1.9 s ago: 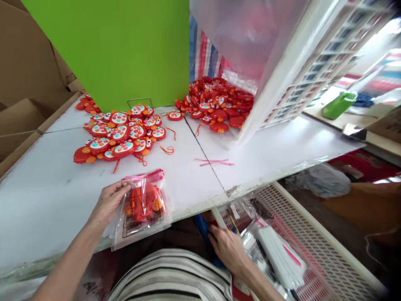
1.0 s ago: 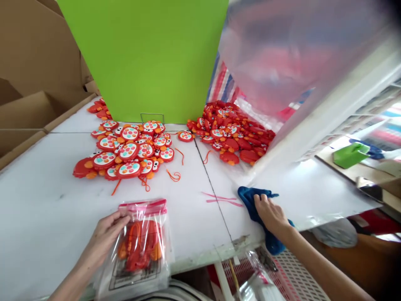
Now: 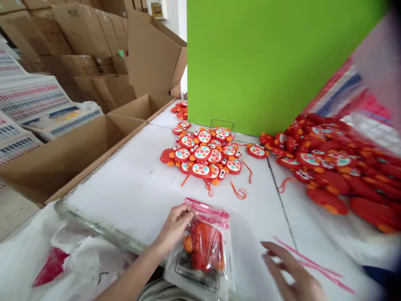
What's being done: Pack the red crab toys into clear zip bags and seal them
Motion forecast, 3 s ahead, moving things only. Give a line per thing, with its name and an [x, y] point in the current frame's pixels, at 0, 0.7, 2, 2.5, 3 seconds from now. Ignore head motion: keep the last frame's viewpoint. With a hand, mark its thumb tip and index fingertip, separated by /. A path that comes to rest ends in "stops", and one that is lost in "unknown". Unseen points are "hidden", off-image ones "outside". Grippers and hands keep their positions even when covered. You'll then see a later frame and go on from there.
clear bag with pink seal: [202, 249] [195, 234] [201, 231] [204, 240] [204, 241]
thin pink peel-off strip: hidden hidden [203, 202] [222, 200] [239, 197]
left hand: [197, 213]/[197, 217] [202, 211]/[207, 218] [199, 212]/[202, 221] [196, 214]/[197, 216] [195, 214]/[197, 216]
right hand: [275, 254]/[270, 243] [206, 209]/[200, 213] [211, 206]/[209, 213] unknown

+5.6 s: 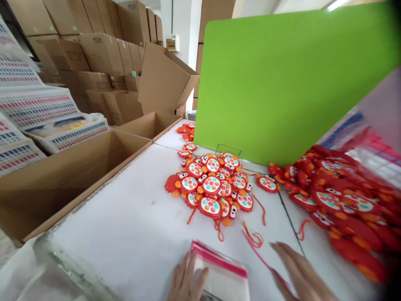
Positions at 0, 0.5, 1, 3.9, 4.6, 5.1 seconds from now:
clear bag with pink seal: [221, 278] [221, 278] [221, 278] outside outside outside
red crab toy: [211, 207] [216, 205] [239, 235] hidden outside outside
right hand: [254, 254]/[251, 234] [220, 208]/[220, 195] [246, 239]/[247, 229] unknown

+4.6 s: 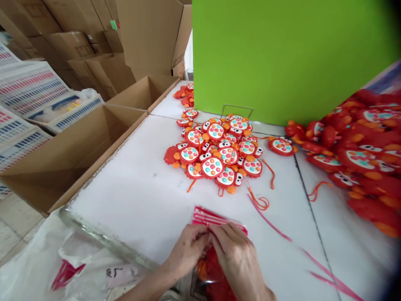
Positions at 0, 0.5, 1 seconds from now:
clear bag with pink seal: [214, 259] [221, 267] [222, 267]
red crab toy: [217, 269] [223, 275] [225, 277]
thin pink peel-off strip: hidden [271, 248] [283, 259]
left hand: [213, 237]/[214, 248] [207, 232]/[209, 240] [210, 236]/[207, 240]
right hand: [218, 232]/[212, 239] [291, 254]/[293, 254] [302, 286]/[298, 272]

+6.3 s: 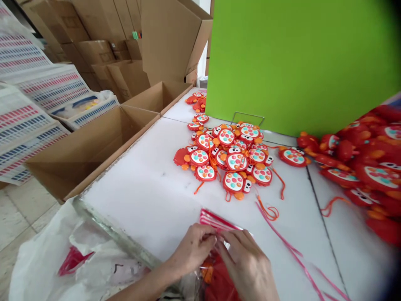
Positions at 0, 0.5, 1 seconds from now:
clear bag with pink seal: [216, 263] [227, 267] [228, 269]
red crab toy: [219, 280] [227, 280] [227, 280]
thin pink peel-off strip: hidden [264, 246] [320, 272]
left hand: [217, 241]/[221, 252] [215, 236]/[218, 246] [212, 237]/[213, 243]
right hand: [225, 239]/[221, 242] [277, 251]/[274, 250] [299, 287]/[291, 273]

